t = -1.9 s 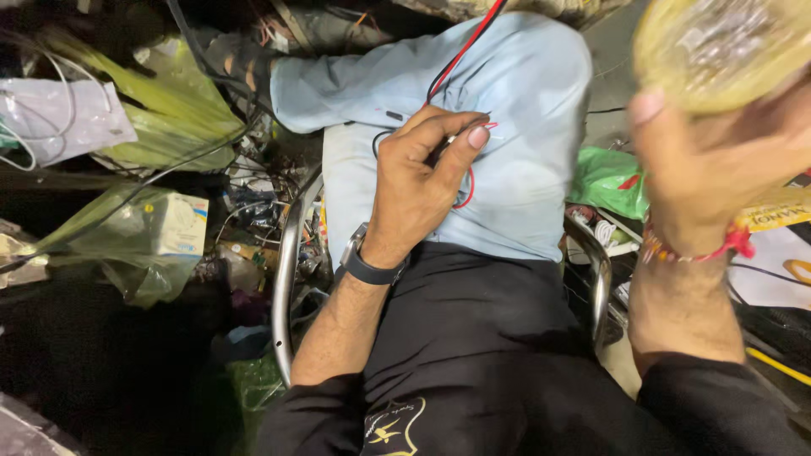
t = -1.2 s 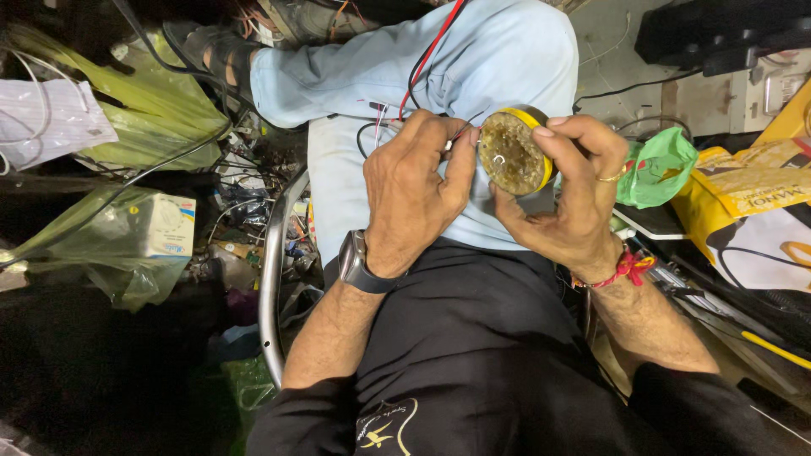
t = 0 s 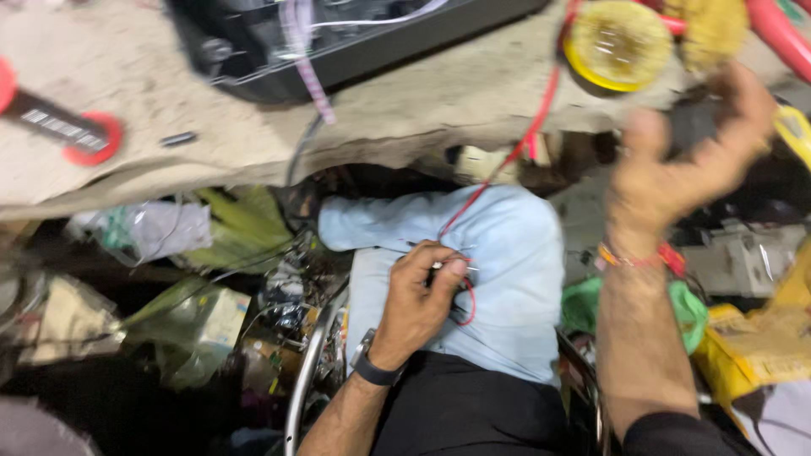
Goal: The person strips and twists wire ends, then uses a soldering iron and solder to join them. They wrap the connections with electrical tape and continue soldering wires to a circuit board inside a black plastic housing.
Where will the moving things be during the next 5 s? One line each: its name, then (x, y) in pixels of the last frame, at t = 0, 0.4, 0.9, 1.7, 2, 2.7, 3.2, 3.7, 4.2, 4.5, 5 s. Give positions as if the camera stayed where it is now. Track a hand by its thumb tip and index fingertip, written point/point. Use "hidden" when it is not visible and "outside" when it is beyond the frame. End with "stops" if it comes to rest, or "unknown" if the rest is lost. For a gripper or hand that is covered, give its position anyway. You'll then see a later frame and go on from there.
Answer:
yellow-handled soldering iron: (793, 129) hidden hidden (297, 142) (291, 144) (277, 143) (291, 134) (284, 148) (297, 141) (499, 256) hidden
thin wires with small white connector: (457, 263) (402, 238) (87, 190) (84, 132) (86, 130) (87, 128) (83, 132) (84, 131) (86, 143) (164, 251) (332, 303)
left hand: (461, 263)/(459, 263) (412, 241)/(411, 237) (86, 188)/(96, 192) (87, 131)/(96, 132) (89, 131)/(95, 131) (91, 129)/(98, 127) (86, 132)/(92, 127) (93, 131)/(97, 129) (87, 145)/(96, 140) (162, 257)/(168, 254) (329, 309)/(324, 304)

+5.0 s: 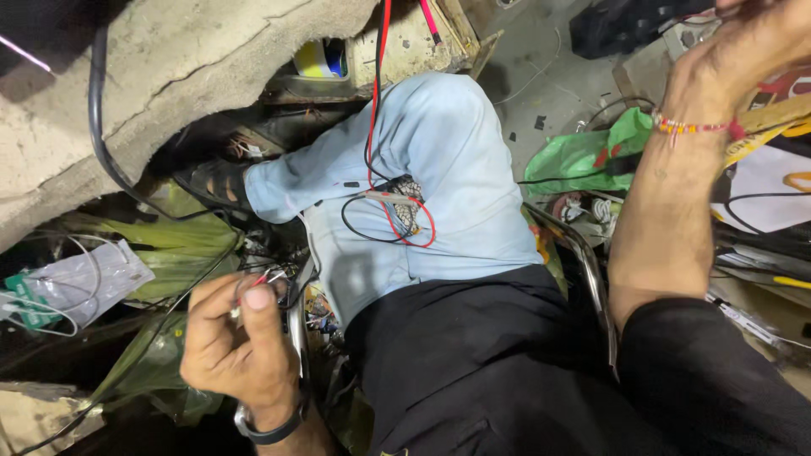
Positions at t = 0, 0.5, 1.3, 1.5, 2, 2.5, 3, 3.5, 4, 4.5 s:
thin wires with small white connector: (260, 280) (348, 217) (346, 217) (335, 217) (316, 217) (332, 222) (348, 230) (348, 236) (356, 239) (371, 229)
left hand: (258, 288)/(253, 284) (356, 222)/(359, 218) (337, 223)/(357, 216) (309, 219)/(336, 211) (293, 223)/(312, 211) (330, 235)/(324, 217) (350, 241)/(339, 220) (346, 241)/(334, 225) (354, 241)/(340, 243) (370, 239)/(360, 226)
right hand: outside outside (371, 217)/(372, 209) (372, 214)/(375, 208) (372, 201)/(376, 200) (370, 196)/(371, 197) (368, 207)/(370, 208) (366, 213)/(368, 212) (367, 214)/(372, 212) (378, 208)/(384, 204)

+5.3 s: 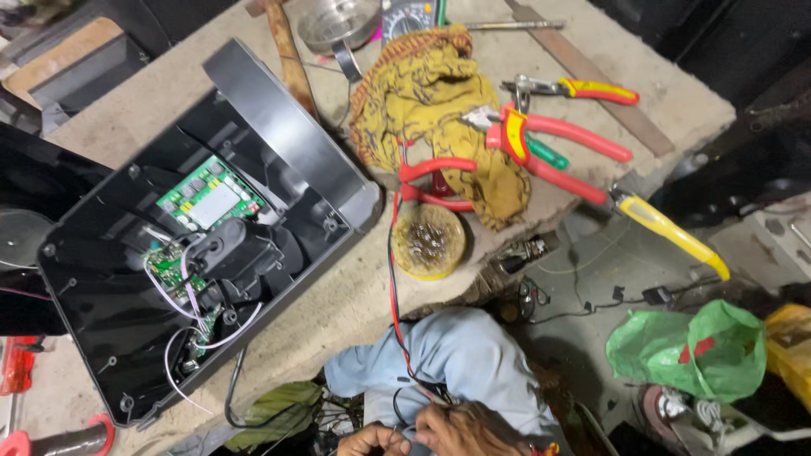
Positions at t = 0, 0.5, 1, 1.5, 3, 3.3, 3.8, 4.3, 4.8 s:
thin wires with small white connector: (405, 432) (419, 430) (411, 424) (379, 454) (396, 453) (417, 454) outside outside outside
black electrical tape roll: hidden hidden hidden hidden (457, 427) outside outside outside outside
left hand: (410, 427)/(403, 430) (422, 412)/(414, 415) (409, 442)/(405, 434) outside/(369, 455) outside/(397, 452) outside/(410, 453) outside outside outside
right hand: (423, 436)/(430, 424) (413, 59)/(437, 59) (322, 59)/(327, 36) (416, 379)/(395, 346) (469, 454)/(463, 438) outside outside outside outside

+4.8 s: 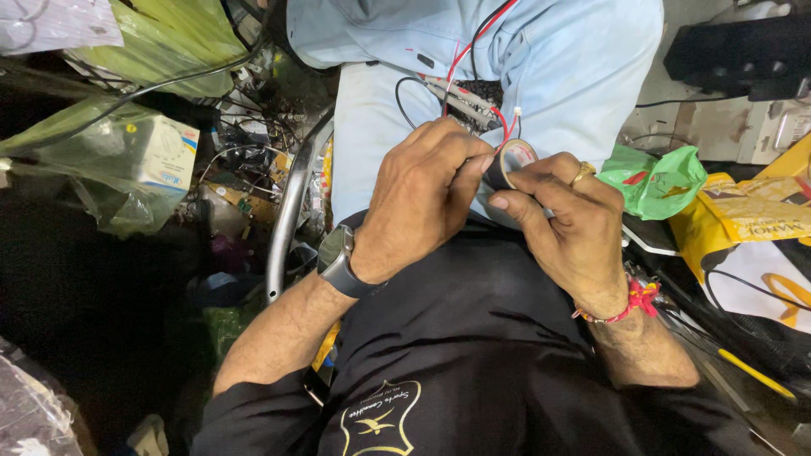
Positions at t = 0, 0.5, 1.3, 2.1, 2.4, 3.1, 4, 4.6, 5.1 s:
thin wires with small white connector: (502, 143) (495, 140) (497, 143) (500, 158) (498, 162) (497, 164) (480, 169) (468, 172) (462, 165)
black electrical tape roll: (512, 165) (498, 160) (510, 165) (500, 184) (503, 186) (508, 184) (476, 147) (465, 174) (463, 167)
left hand: (486, 163)/(484, 152) (478, 158)/(477, 146) (484, 165)/(488, 150) (477, 165)/(474, 158) (483, 178)/(481, 168) (485, 177)/(492, 163) (467, 174)/(474, 149) (458, 176)/(445, 174) (449, 156)/(442, 178)
right hand: (495, 199)/(509, 179) (496, 181)/(503, 174) (494, 194)/(503, 171) (506, 177)/(550, 141) (497, 175)/(514, 144) (505, 160)/(552, 151) (497, 165)/(488, 157) (483, 180)/(484, 186) (482, 169)/(471, 172)

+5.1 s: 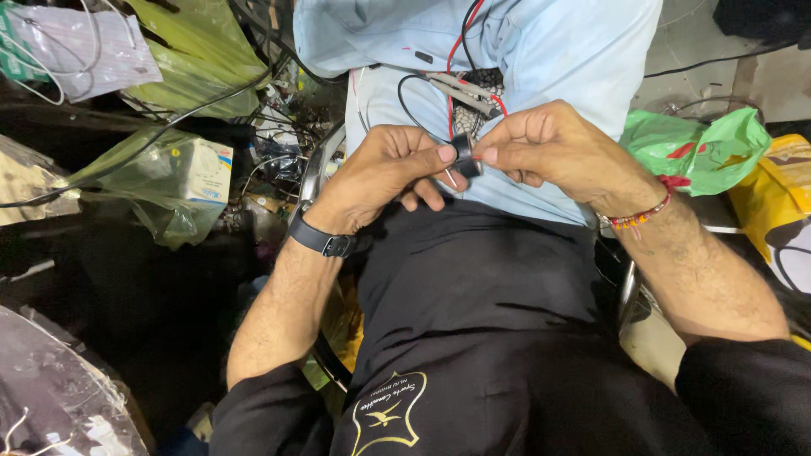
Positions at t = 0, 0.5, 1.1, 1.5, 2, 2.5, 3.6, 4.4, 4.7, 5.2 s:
thin wires with small white connector: (464, 155) (463, 146) (470, 153) (452, 141) (430, 116) (425, 133) (435, 140) (413, 130) (376, 73) (375, 53)
black electrical tape roll: (465, 156) (486, 163) (469, 181) (465, 167) (454, 130) (446, 133) (459, 128) (445, 116) (413, 65) (416, 61)
left hand: (448, 146)/(446, 169) (451, 154)/(446, 153) (455, 156)/(457, 124) (453, 154)/(446, 147) (425, 125)/(414, 119) (428, 149)/(426, 157) (446, 161)/(424, 162) (416, 139)/(400, 136) (375, 93)/(366, 84) (373, 73)/(380, 68)
right hand: (484, 156)/(475, 161) (496, 142)/(474, 134) (489, 147)/(498, 139) (459, 144)/(474, 136) (431, 136)/(438, 115) (445, 154)/(443, 135) (449, 145)/(456, 138) (431, 150)/(440, 127) (405, 122)/(414, 85) (411, 106)/(414, 70)

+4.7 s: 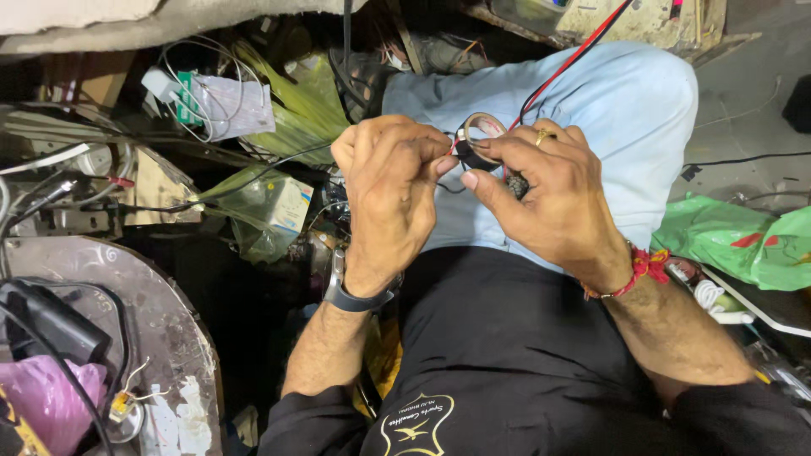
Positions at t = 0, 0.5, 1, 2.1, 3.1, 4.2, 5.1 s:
thin wires with small white connector: (452, 144) (452, 130) (474, 140) (495, 94) (465, 115) (451, 134) (456, 134)
black electrical tape roll: (480, 141) (484, 138) (499, 138) (515, 119) (481, 135) (456, 141) (476, 156)
left hand: (449, 158)/(444, 152) (449, 144)/(454, 141) (472, 155)/(464, 143) (472, 116)/(484, 105) (465, 132)/(449, 118) (453, 142)/(442, 135) (455, 145)/(448, 140)
right hand: (468, 182)/(479, 155) (476, 171)/(481, 145) (485, 156)/(496, 144) (501, 108)/(511, 115) (497, 86)/(505, 82) (490, 137)/(483, 124) (467, 188)/(477, 171)

